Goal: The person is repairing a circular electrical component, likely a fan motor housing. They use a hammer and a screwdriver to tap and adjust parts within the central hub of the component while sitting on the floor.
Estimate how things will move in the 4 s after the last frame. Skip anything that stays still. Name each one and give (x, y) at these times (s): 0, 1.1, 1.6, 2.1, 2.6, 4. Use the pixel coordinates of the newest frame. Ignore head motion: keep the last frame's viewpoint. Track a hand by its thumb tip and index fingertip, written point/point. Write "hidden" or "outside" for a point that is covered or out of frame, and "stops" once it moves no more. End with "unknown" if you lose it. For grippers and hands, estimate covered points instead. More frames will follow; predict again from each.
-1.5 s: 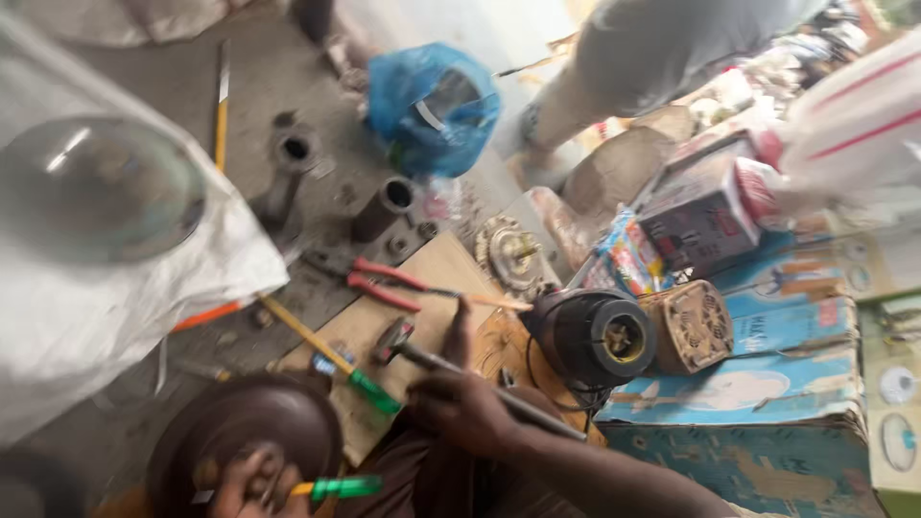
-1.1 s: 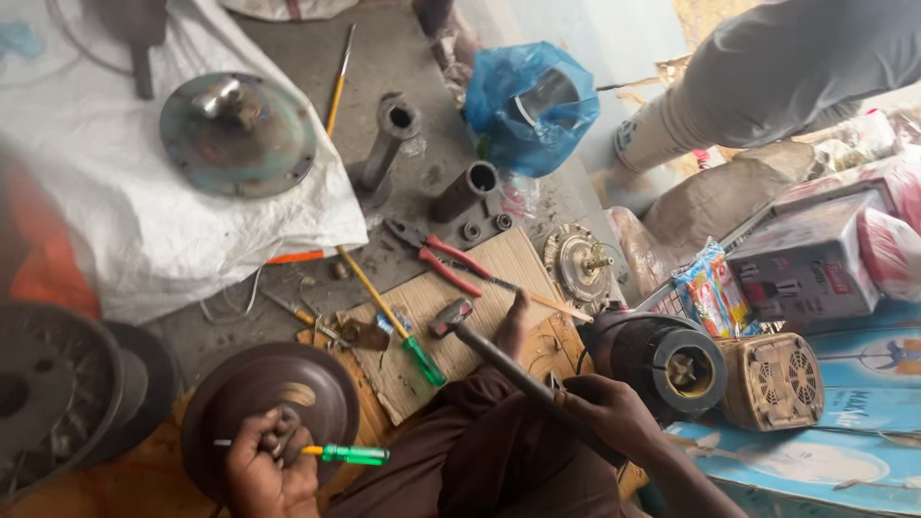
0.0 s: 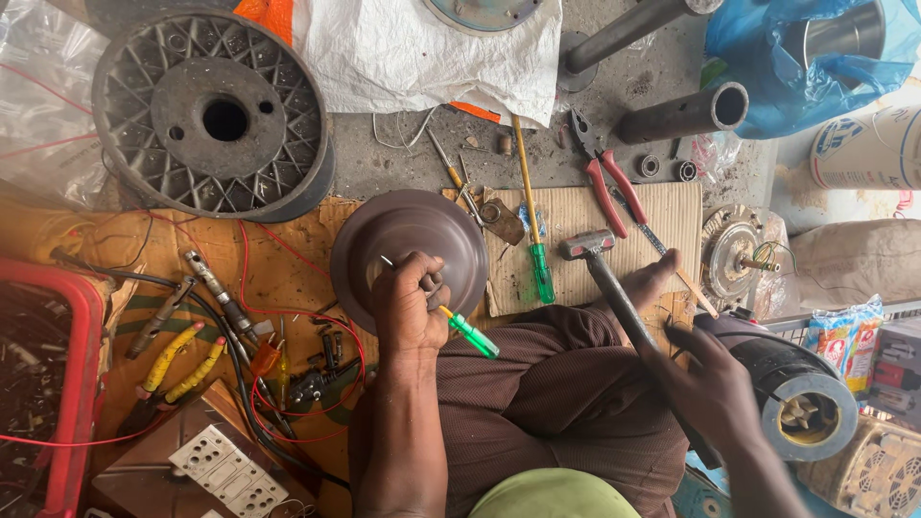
brown fan motor housing: (409, 265) (418, 256) (427, 254) (432, 251) (434, 248) (393, 128)
metal-handled hammer: (633, 325) (637, 305) (637, 305) (637, 305) (637, 305) (486, 166)
short green-handled screwdriver: (452, 318) (451, 335) (468, 311) (481, 316) (529, 301) (497, 247)
large gray plastic spool: (216, 118) (216, 118) (216, 118) (98, 94) (104, 97) (104, 97)
left hand: (434, 260)/(423, 271) (448, 237)/(441, 248) (451, 240)/(427, 233) (126, 143)/(134, 145) (443, 274)/(398, 200) (414, 131)/(362, 64)
right hand: (640, 351)/(657, 328) (483, 243)/(430, 285) (471, 321)/(463, 316) (532, 313)/(529, 302) (533, 324)/(529, 305) (464, 153)/(465, 107)

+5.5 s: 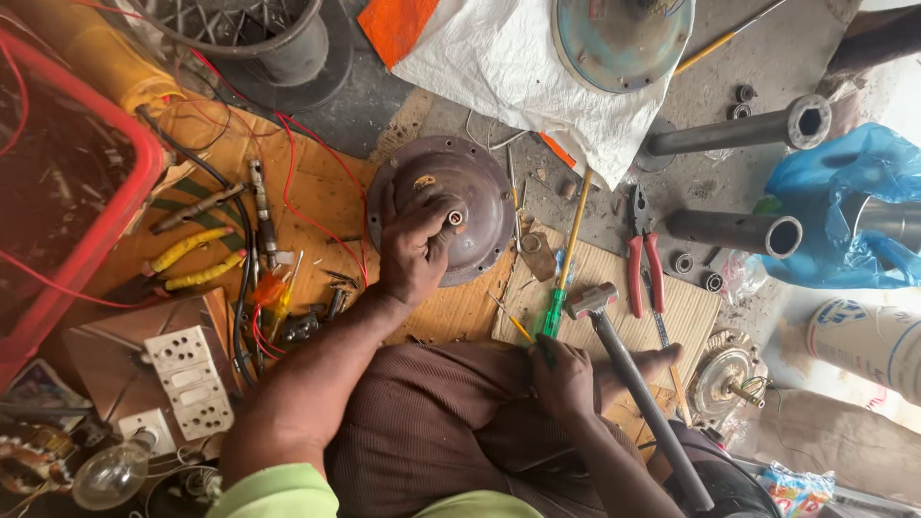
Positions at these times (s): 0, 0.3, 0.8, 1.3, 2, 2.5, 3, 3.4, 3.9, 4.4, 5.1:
brown fan motor housing: (442, 210) (441, 209) (443, 210) (443, 210) (442, 210) (442, 208) (442, 208) (444, 208) (439, 205) (437, 261) (480, 246)
short green-handled screwdriver: (530, 338) (529, 339) (527, 339) (528, 338) (527, 319) (520, 299) (506, 293) (487, 290) (464, 258) (469, 319) (526, 285)
left hand: (459, 226)/(459, 204) (477, 233)/(435, 203) (478, 241)/(449, 203) (477, 241)/(452, 205) (478, 232)/(443, 202) (469, 224)/(453, 205) (465, 222)/(447, 205) (464, 220)/(446, 209) (452, 206)/(444, 192) (482, 259)/(476, 290) (522, 240)/(518, 247)
right hand: (535, 350)/(540, 336) (529, 355)/(539, 337) (530, 355)/(538, 337) (529, 355)/(538, 338) (533, 338)/(540, 320) (533, 324)/(533, 302) (515, 317)/(515, 300) (493, 310)/(491, 293) (465, 271)/(468, 263) (518, 284)/(490, 271) (531, 264)/(532, 265)

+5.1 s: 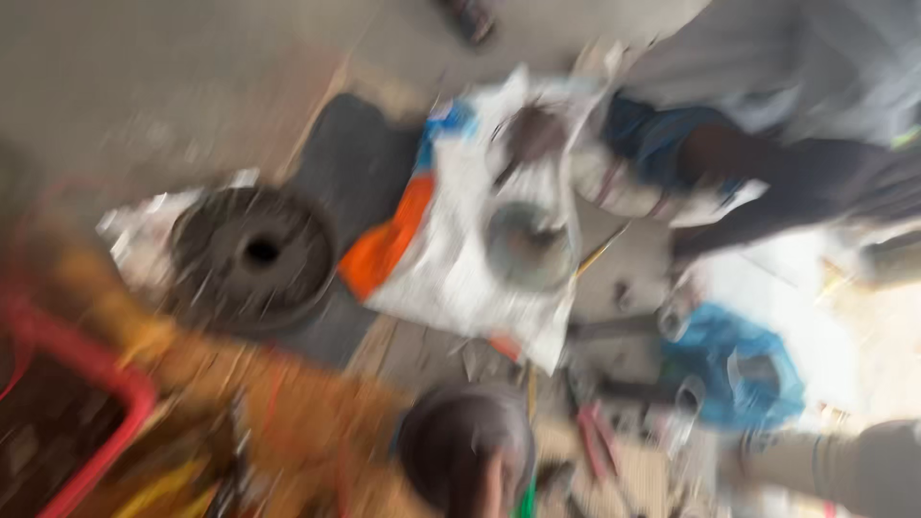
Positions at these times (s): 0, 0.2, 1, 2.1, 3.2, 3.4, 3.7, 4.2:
brown fan motor housing: (466, 449) (447, 439) (452, 478) stops
short green-handled screwdriver: (528, 492) outside outside outside outside stops
left hand: (509, 442)/(506, 449) (495, 439)/(485, 457) (496, 466)/(482, 481) (499, 469)/(482, 485) (493, 470)/(479, 484) stops
right hand: (521, 464)/(518, 463) outside outside outside stops

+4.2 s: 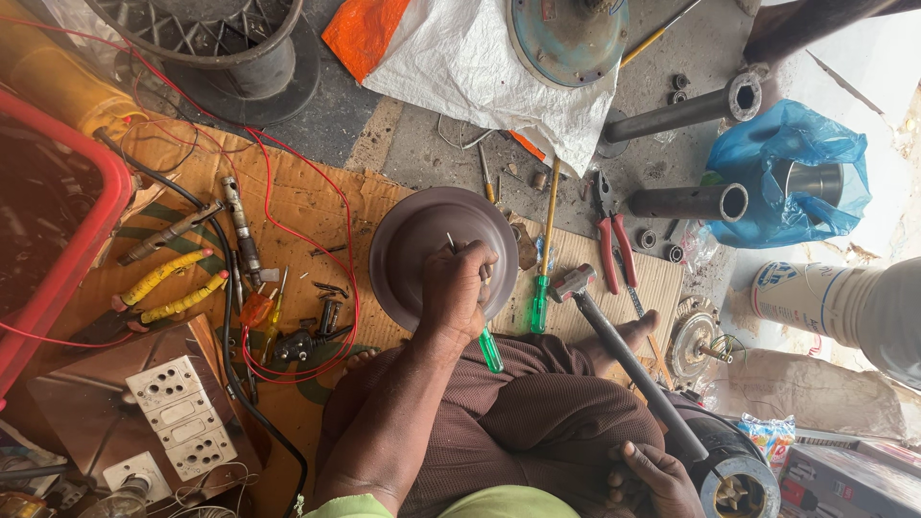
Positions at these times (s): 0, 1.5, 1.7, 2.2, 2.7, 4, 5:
short green-handled screwdriver: (484, 332) (480, 333) (478, 333) (477, 331) (477, 331) (478, 304) (591, 241)
left hand: (490, 254)/(475, 266) (489, 254)/(471, 263) (488, 254)/(471, 264) (488, 253)/(472, 262) (488, 254)/(471, 264) (484, 239)/(475, 249) (462, 270)/(463, 251)
right hand: (630, 447)/(615, 456) (632, 449)/(616, 458) (632, 450)/(617, 458) (634, 451)/(618, 458) (634, 451)/(617, 459) (500, 289)/(460, 310) (586, 264)/(596, 258)

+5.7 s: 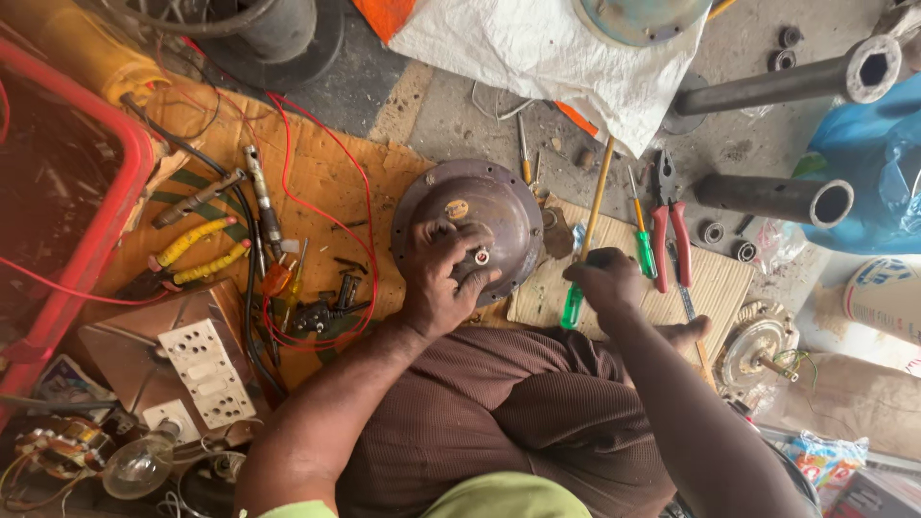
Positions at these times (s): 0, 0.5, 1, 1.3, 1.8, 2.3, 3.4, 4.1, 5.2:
long green-handled screwdriver: (590, 233) (711, 349) (666, 338) (659, 334) (670, 312) (644, 366) (650, 350) (681, 331) (671, 354)
left hand: (499, 274)/(488, 236) (434, 225)/(398, 208) (491, 226)/(384, 225) (492, 228)/(381, 225) (506, 222)/(389, 187) (504, 253)/(389, 214) (493, 280)/(382, 234) (500, 252)/(408, 227) (466, 223)/(436, 239)
right hand: (571, 273)/(588, 259) (761, 447)/(772, 403) (794, 475)/(764, 438) (777, 450)/(772, 415) (791, 407)/(784, 357) outside/(767, 489) outside (685, 465)/(667, 425) (788, 505)/(784, 445)

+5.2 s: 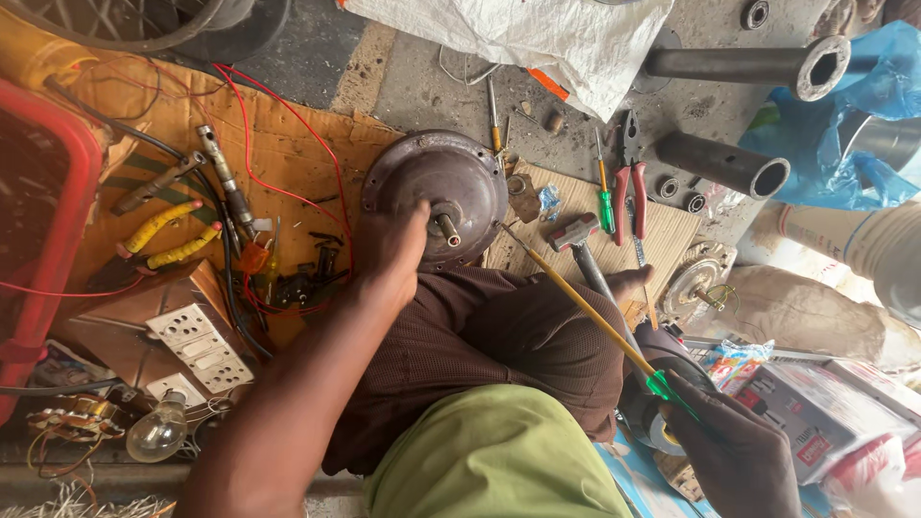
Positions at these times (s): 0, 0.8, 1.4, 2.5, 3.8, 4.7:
brown fan motor housing: (435, 200) (436, 197) (437, 197) (442, 218) (426, 201) (431, 202)
long green-handled screwdriver: (597, 319) (587, 315) (587, 315) (575, 363) hidden (587, 331)
left hand: (431, 197)/(404, 205) (450, 216)/(454, 213) (442, 195)/(370, 199) (474, 237)/(400, 219) (465, 222)/(446, 219) (453, 214)/(343, 177)
right hand: (670, 415)/(674, 375) (655, 407)/(662, 368) (651, 403)/(650, 360) (634, 461)/(646, 468) unknown

